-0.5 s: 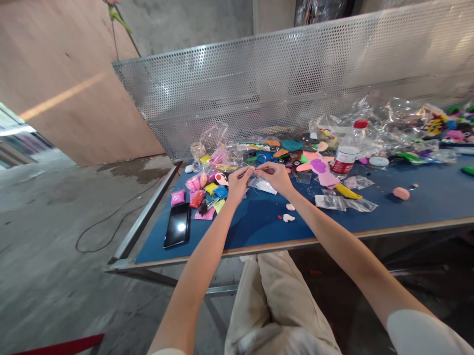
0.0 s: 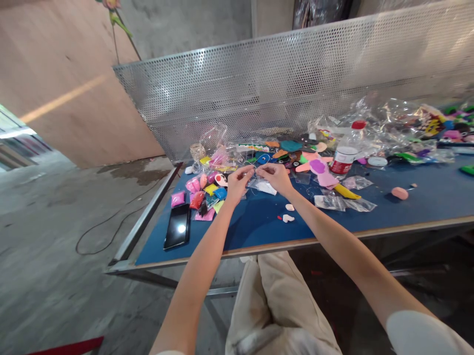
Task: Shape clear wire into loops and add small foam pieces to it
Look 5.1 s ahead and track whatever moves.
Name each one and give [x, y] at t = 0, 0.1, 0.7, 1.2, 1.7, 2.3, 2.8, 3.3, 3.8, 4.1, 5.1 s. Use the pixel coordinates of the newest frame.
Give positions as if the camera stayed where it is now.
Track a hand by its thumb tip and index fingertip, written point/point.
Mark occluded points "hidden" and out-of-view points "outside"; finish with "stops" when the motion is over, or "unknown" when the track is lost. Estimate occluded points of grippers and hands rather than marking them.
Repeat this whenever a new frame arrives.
left hand: [254, 169]/[254, 167] [253, 169]/[253, 169] [256, 178]/[257, 175] [259, 179]/[254, 168] [258, 173]/[251, 175] [251, 175]/[259, 170] [252, 175]/[258, 172] stops

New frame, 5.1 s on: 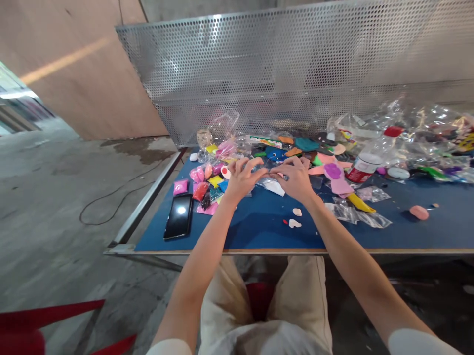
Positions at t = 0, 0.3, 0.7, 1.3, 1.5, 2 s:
left hand: [264, 174]/[264, 173] [264, 175]/[264, 174] [266, 174]/[261, 157] [268, 177]/[267, 177] [269, 176]/[266, 175] [266, 168]/[265, 160]

